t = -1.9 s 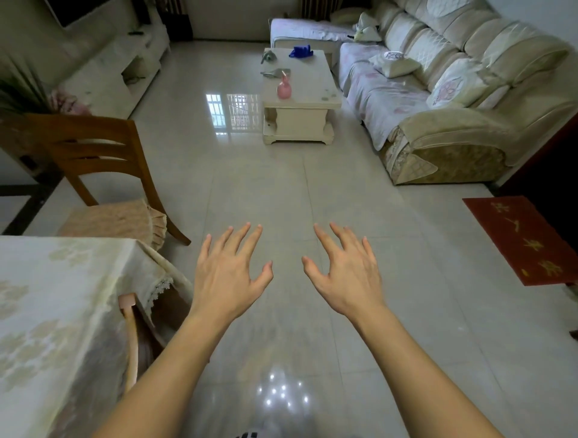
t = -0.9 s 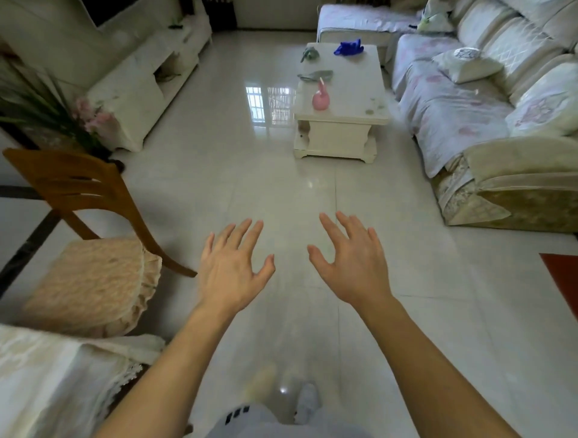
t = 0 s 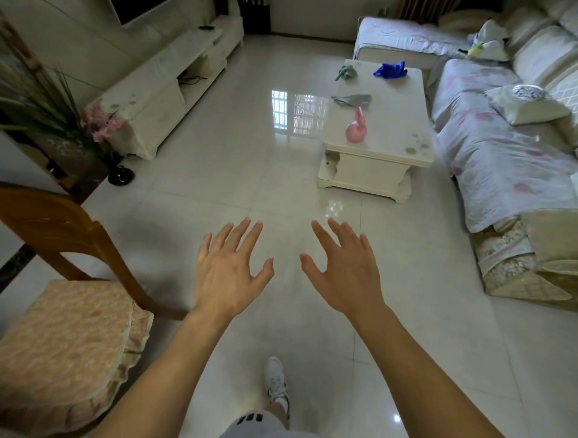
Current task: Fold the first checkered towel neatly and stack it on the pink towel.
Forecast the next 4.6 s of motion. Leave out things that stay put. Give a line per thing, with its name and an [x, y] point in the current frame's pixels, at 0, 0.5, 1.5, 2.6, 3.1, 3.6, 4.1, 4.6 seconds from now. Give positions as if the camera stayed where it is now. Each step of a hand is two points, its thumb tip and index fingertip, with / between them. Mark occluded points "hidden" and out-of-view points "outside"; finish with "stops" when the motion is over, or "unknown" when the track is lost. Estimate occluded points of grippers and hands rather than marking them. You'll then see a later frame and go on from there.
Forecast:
left hand: [270, 256]/[255, 223] [226, 171]/[214, 153] [178, 102]/[153, 96] [23, 106]/outside outside outside outside outside
right hand: [304, 253]/[317, 219] [253, 161]/[264, 143] [194, 93]/[186, 80] [38, 98]/[25, 91] outside outside outside outside

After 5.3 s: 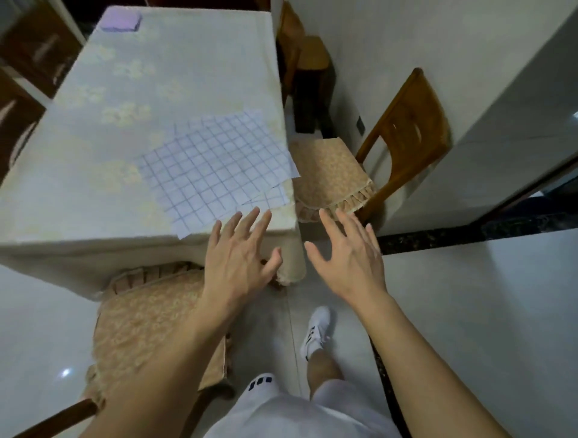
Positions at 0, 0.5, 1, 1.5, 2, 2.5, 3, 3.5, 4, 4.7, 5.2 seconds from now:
white checkered towel: [217, 174] [217, 174] [217, 174] [217, 174] [217, 174] [217, 174] [217, 174] [217, 167] [214, 168] [212, 164] [228, 164]
left hand: [277, 249]/[264, 215] [254, 183]/[234, 166] [229, 169]/[206, 159] [216, 186]/[197, 175] [221, 216]/[215, 205] [221, 221]/[213, 215] [217, 216]/[214, 213] [211, 208]/[210, 210] [205, 217]/[201, 214] [193, 220]/[190, 219] [205, 203]/[203, 219]
right hand: [310, 242]/[325, 208] [285, 158]/[289, 133] [266, 139]/[261, 119] [256, 153]/[253, 142] [261, 179]/[259, 177] [268, 189]/[266, 187] [269, 185]/[268, 185] [269, 182]/[271, 181] [282, 175]/[284, 176] [279, 162]/[281, 166] [299, 153]/[297, 151]

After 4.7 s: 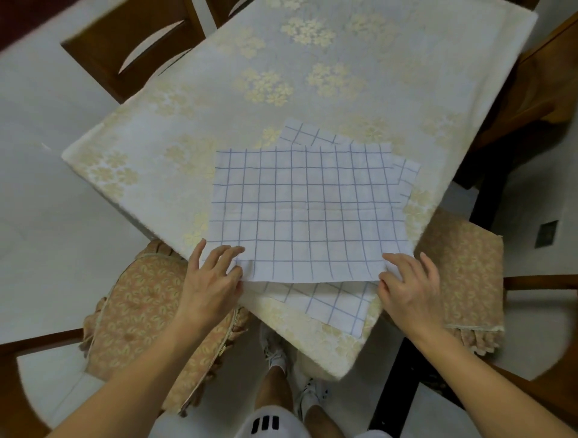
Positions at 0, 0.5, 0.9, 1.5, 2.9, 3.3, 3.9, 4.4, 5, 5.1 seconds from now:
white checkered towel: [306, 212] [312, 252] [314, 271] [297, 247] [294, 234] stops
left hand: [231, 281]/[228, 280] [226, 329]/[215, 338] [214, 293]/[209, 298] [215, 222]/[215, 220] [266, 251]/[259, 223] [248, 238]/[238, 212] [249, 236]/[238, 209] [245, 233]/[231, 207] [261, 222]/[256, 196] [280, 220]/[282, 194]
right hand: [389, 277]/[389, 283] [427, 314]/[427, 310] [424, 261]/[426, 259] [369, 203]/[370, 201] [342, 215]/[345, 200] [315, 223]/[323, 195] [341, 226]/[352, 198] [339, 224]/[352, 195] [369, 205]/[375, 187] [378, 207]/[385, 191]

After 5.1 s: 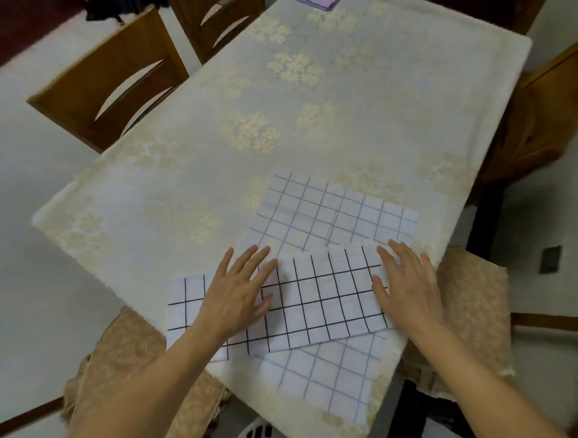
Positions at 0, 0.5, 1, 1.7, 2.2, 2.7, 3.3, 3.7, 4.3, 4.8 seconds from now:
white checkered towel: [291, 303] [291, 303] [282, 304] [284, 294] [289, 291] [315, 284] [317, 293] [303, 306] [279, 316] [276, 322]
left hand: [271, 296]/[272, 264] [349, 265]/[362, 254] [381, 258]/[388, 259] [381, 259]/[380, 256] [363, 243]/[370, 238] [359, 210]/[363, 206] [341, 206]/[340, 205] [276, 276]/[278, 272] [232, 312]/[227, 310] [218, 321]/[219, 317]
right hand: [379, 277]/[385, 254] [399, 313]/[410, 307] [395, 318]/[405, 318] [384, 300]/[395, 296] [393, 297]/[395, 299] [420, 244]/[419, 242] [403, 259]/[408, 257] [343, 335]/[343, 334] [279, 376]/[282, 374] [262, 393]/[267, 389]

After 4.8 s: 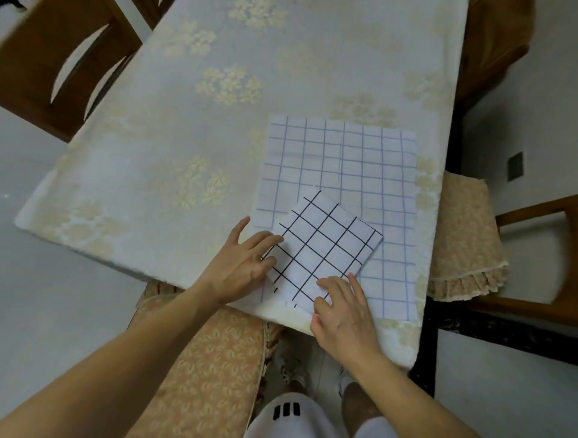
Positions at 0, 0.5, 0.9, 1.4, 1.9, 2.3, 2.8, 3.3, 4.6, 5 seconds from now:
white checkered towel: [317, 253] [322, 255] [324, 254] [324, 254] [324, 254] [324, 254] [324, 254] [319, 254] [351, 212] [347, 219]
left hand: [260, 268]/[260, 264] [285, 270]/[280, 257] [320, 229]/[327, 197] [320, 246]/[320, 213] [304, 272]/[304, 237] [307, 261]/[311, 228] [315, 201]/[327, 190] [322, 207]/[328, 195] [328, 163]/[326, 162] [313, 198]/[315, 192]
right hand: [321, 319]/[324, 314] [327, 295]/[332, 289] [327, 241]/[341, 211] [326, 248]/[350, 215] [308, 285]/[333, 246] [327, 272]/[345, 240] [379, 232]/[382, 225] [368, 236]/[372, 229] [387, 189]/[387, 186] [382, 227]/[381, 220]

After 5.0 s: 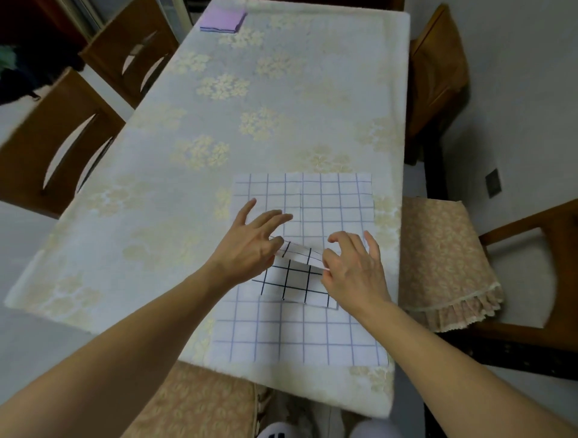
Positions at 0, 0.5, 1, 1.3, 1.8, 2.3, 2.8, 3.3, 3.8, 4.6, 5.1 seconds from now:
white checkered towel: [299, 271] [301, 276] [302, 280] [301, 277] [301, 277] [301, 277] [300, 280] [296, 278] [276, 271] [256, 319] outside
left hand: [267, 253]/[268, 248] [266, 286]/[266, 282] [278, 289]/[279, 272] [296, 275]/[297, 248] [286, 274]/[279, 243] [255, 270]/[250, 265] [262, 269]/[256, 274] [261, 261]/[259, 275] [230, 259]/[230, 283] [186, 331]/[203, 356] outside
right hand: [335, 274]/[332, 269] [338, 310]/[334, 302] [322, 294]/[325, 277] [295, 274]/[308, 248] [307, 282]/[329, 250] [347, 282]/[351, 275] [334, 274]/[342, 284] [327, 270]/[333, 275] [314, 241]/[316, 258] [302, 259]/[302, 279] [238, 380]/[251, 393]

